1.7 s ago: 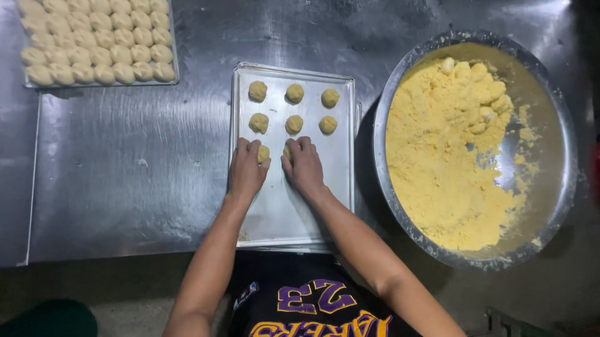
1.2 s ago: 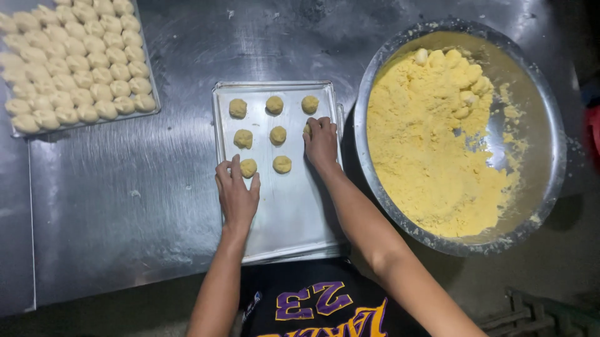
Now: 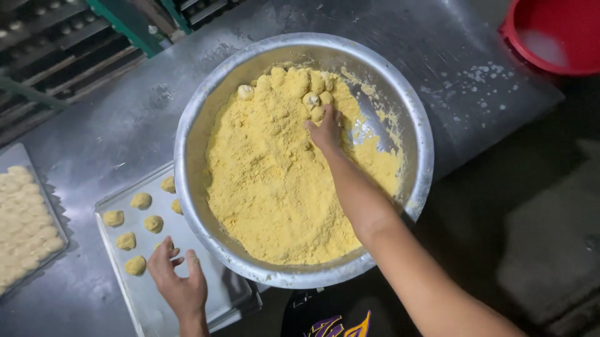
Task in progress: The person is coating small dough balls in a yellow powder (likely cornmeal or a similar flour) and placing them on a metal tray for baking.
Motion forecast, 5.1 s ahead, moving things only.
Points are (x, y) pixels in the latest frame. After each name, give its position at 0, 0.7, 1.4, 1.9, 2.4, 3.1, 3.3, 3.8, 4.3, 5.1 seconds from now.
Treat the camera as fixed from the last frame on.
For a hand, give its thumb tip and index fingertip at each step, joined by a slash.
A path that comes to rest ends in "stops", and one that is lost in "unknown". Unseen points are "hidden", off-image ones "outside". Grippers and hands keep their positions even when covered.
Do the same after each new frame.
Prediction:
yellow coated dough ball: (318, 114) (342, 188) (323, 210) (334, 211) (326, 222) (301, 220) (203, 277) (200, 215) (202, 224) (202, 224)
yellow coated dough ball: hidden (291, 196) (280, 215) (293, 210) (303, 225) (233, 264) (180, 295) (158, 290) (156, 286) (157, 292)
left hand: (192, 253)/(168, 238) (302, 207)/(290, 184) (267, 223)/(283, 206) (293, 227)/(292, 204) (311, 253)/(301, 213) (223, 282)/(209, 266) (166, 307)/(155, 299) (140, 301)/(126, 300) (154, 289)/(134, 291) (244, 253)/(227, 236)
right hand: (307, 122)/(324, 110) (328, 197)/(329, 181) (321, 230)/(314, 203) (333, 232)/(333, 203) (321, 242)/(320, 215) (280, 240)/(281, 220) (179, 295)/(180, 275) (179, 231)/(182, 215) (254, 240)/(252, 224) (323, 141)/(318, 124)

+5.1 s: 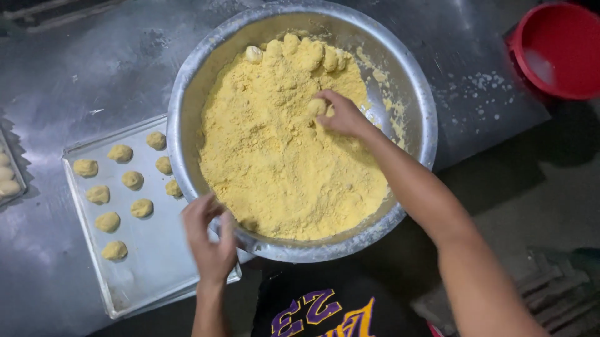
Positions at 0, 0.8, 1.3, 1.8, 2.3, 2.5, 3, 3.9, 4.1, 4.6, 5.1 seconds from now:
yellow coated dough ball: hidden (289, 182) (300, 193) (295, 202) (293, 201) (294, 200) (298, 197) (288, 189) (216, 212) (167, 225) (166, 220)
yellow coated dough ball: (318, 107) (344, 178) (325, 186) (338, 188) (347, 189) (345, 189) (341, 192) (356, 166) (327, 181) (208, 203) (204, 201)
left hand: (226, 214)/(212, 194) (296, 192)/(283, 172) (310, 206)/(300, 185) (287, 206)/(293, 192) (287, 202)/(290, 193) (297, 205)/(294, 198) (308, 211)/(304, 187) (286, 205)/(280, 182) (212, 221)/(199, 205) (160, 235)/(150, 225) (162, 227)/(150, 220)
right hand: (321, 119)/(318, 101) (344, 186)/(340, 168) (333, 204)/(327, 177) (331, 204)/(332, 176) (341, 200)/(346, 181) (337, 201)/(341, 180) (339, 205)/(340, 184) (336, 177)/(352, 164) (298, 195)/(304, 175) (179, 218)/(182, 204) (177, 217)/(178, 203)

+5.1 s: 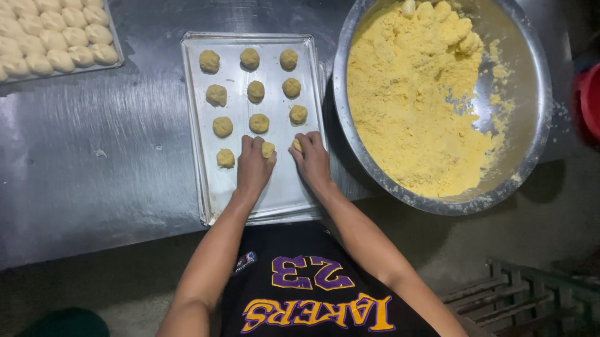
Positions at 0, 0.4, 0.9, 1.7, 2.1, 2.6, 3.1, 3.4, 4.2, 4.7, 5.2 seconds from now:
yellow coated dough ball: (259, 124) (254, 132) (269, 140) stops
yellow coated dough ball: (267, 150) (268, 169) stops
yellow coated dough ball: (298, 144) (302, 164) stops
yellow coated dough ball: hidden hidden hidden hidden (418, 131) (405, 138) (404, 163) (407, 165) (424, 169) (428, 151) (401, 159)
yellow coated dough ball: hidden hidden hidden (414, 131) (430, 131) (418, 140) (424, 166) (436, 166) (427, 172) (459, 158) (480, 151)
left hand: (275, 155)/(264, 145) (259, 135)/(247, 127) (278, 128)/(281, 104) (424, 144)/(441, 123) (416, 137)/(415, 127) (411, 149)/(404, 130) (402, 175)/(407, 154) (406, 177)/(413, 156) (430, 179)/(431, 161) (432, 147)/(426, 150) (412, 165)/(401, 149)
right hand: (291, 150)/(297, 136) (334, 171)/(340, 144) (458, 139)/(462, 119) (428, 149)/(423, 128) (455, 147)/(442, 131) (431, 152)/(428, 138) (439, 181)/(434, 156) (449, 175)/(447, 151) (444, 183)/(449, 163) (476, 161)/(482, 149) (473, 150)/(485, 144)

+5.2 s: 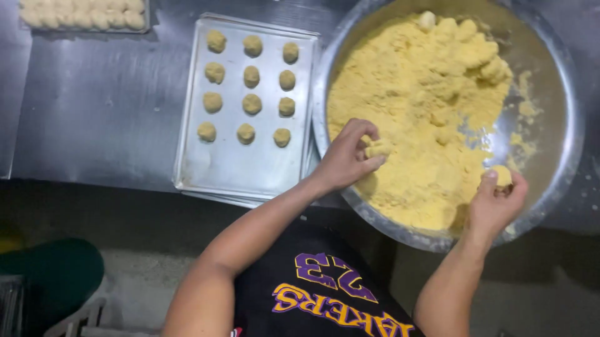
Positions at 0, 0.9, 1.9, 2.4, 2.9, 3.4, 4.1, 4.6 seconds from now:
yellow coated dough ball: (377, 150) (229, 162) (215, 169) stops
yellow coated dough ball: (500, 176) (253, 161) (256, 172) stops
yellow coated dough ball: hidden hidden hidden (498, 169) (501, 201) (492, 204) (478, 188) (384, 174)
left hand: (386, 158)/(378, 137) (222, 159)/(213, 150) (309, 182)/(311, 166) (451, 188)/(456, 162) (502, 220)/(509, 191) (478, 195)/(482, 186) (487, 172)/(466, 141) (247, 164)/(239, 146)
right hand: (484, 169)/(501, 165) (238, 166)/(245, 150) (460, 125)/(483, 110) (502, 174)/(495, 150) (500, 204)/(487, 185) (482, 214)/(495, 187) (468, 181)/(483, 168) (374, 189)/(385, 160)

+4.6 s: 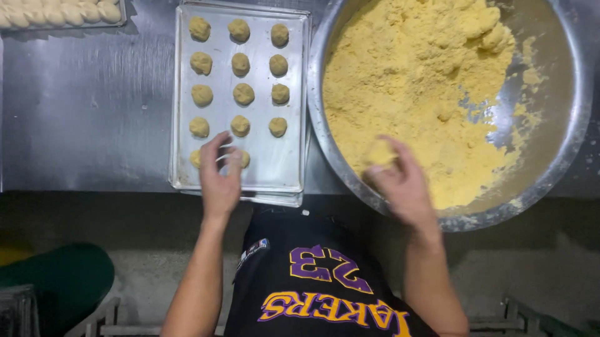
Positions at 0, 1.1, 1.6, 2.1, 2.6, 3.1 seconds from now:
yellow coated dough ball: (199, 126) (199, 126) (215, 119) (210, 132) (210, 132) hidden
yellow coated dough ball: (198, 158) (209, 155) (211, 160) (211, 160) (211, 160) hidden
yellow coated dough ball: (380, 153) (277, 156) stops
left hand: (238, 152)/(227, 134) (209, 164)/(204, 143) (221, 139)/(211, 116) (417, 91)/(421, 94) (498, 27)/(488, 48) (226, 82)/(228, 63)
right hand: (371, 168)/(379, 139) (270, 133)/(278, 104) (299, 110)/(303, 99) (460, 121)/(479, 102) (517, 134)/(522, 130) (381, 167)/(382, 145)

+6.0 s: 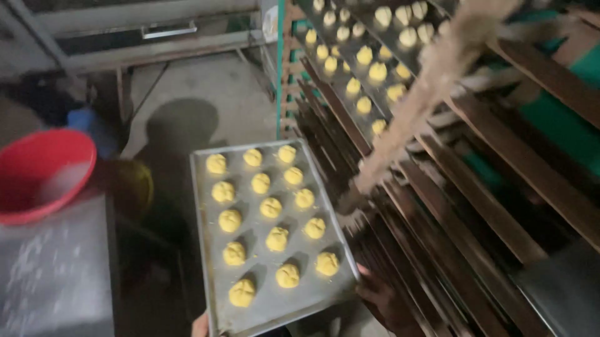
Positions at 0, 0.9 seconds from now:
metal baking tray: (270, 229) (294, 127)
yellow coated dough ball: (230, 221) (284, 108)
yellow coated dough ball: (270, 207) (306, 115)
yellow coated dough ball: (304, 198) (338, 141)
yellow coated dough ball: (234, 253) (273, 124)
yellow coated dough ball: (277, 239) (296, 131)
yellow coated dough ball: (315, 227) (313, 135)
yellow coated dough ball: (242, 293) (263, 143)
yellow coated dough ball: (288, 275) (287, 154)
yellow coated dough ball: (326, 264) (310, 167)
left hand: (225, 321)/(224, 299) (237, 139)/(247, 134)
right hand: (359, 286)/(356, 265) (324, 194)/(325, 188)

